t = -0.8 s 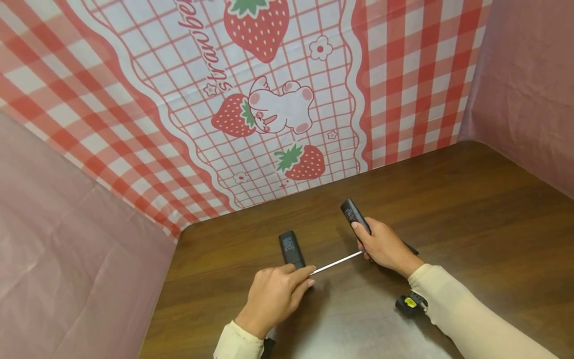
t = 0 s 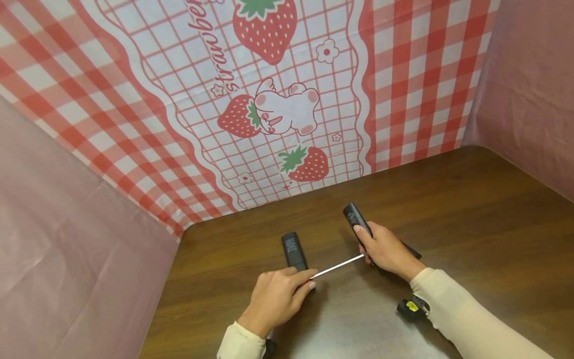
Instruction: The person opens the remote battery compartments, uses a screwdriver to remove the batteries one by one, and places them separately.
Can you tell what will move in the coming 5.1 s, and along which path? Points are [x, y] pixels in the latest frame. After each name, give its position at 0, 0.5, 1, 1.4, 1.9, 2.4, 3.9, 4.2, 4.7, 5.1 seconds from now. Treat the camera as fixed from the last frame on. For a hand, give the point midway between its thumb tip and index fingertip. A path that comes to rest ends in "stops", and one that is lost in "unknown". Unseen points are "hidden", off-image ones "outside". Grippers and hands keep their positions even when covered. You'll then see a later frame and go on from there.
blue and silver battery: hidden hidden hidden [373, 281] [331, 318] stops

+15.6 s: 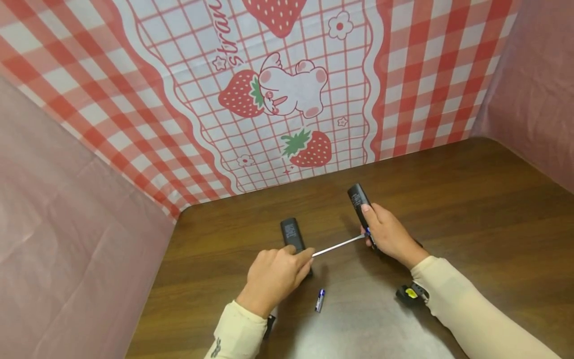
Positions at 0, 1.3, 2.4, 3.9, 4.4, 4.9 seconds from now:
screwdriver with long metal shaft: [322, 252] [324, 254] [329, 254] [334, 251] [330, 254] [328, 255]

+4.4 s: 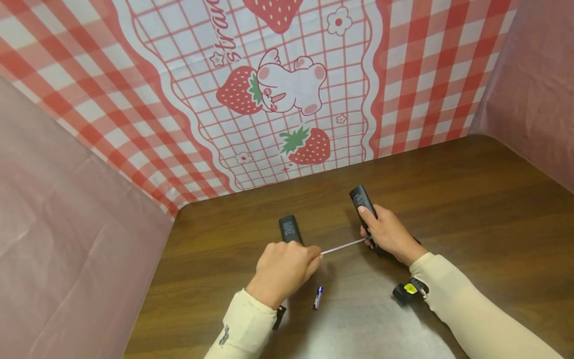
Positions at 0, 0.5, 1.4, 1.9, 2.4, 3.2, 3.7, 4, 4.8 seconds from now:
screwdriver with long metal shaft: [328, 251] [327, 253] [324, 252] [321, 253] [323, 255] [325, 255] [325, 255] [325, 256] [317, 255]
blue and silver battery: hidden [372, 237] [369, 237] hidden hidden hidden [368, 271] stops
left hand: [320, 257] [319, 259] [318, 257] [316, 258] [316, 261] [318, 260] [319, 261] [318, 262] [307, 262]

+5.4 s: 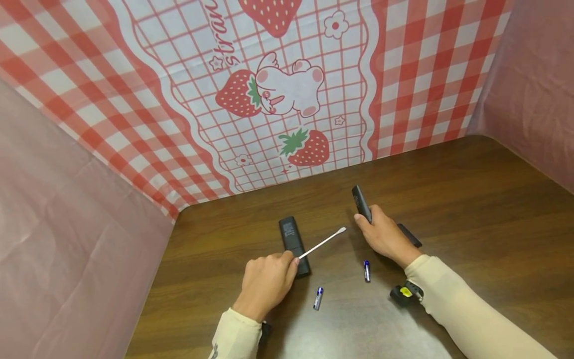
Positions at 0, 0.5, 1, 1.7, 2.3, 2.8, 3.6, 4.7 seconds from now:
screwdriver with long metal shaft: [307, 253] [297, 248] [292, 247] [285, 247] [281, 244] [279, 245] [276, 244] [280, 248]
black remote control: [364, 209] [363, 209] [360, 212] [359, 220] [354, 226] [348, 229] [345, 232] [335, 237]
left hand: [298, 262] [288, 260] [284, 260] [279, 260] [277, 257] [276, 258] stops
right hand: [366, 214] [364, 214] [361, 216] [358, 217] [357, 216] [354, 219] [353, 223] [348, 226]

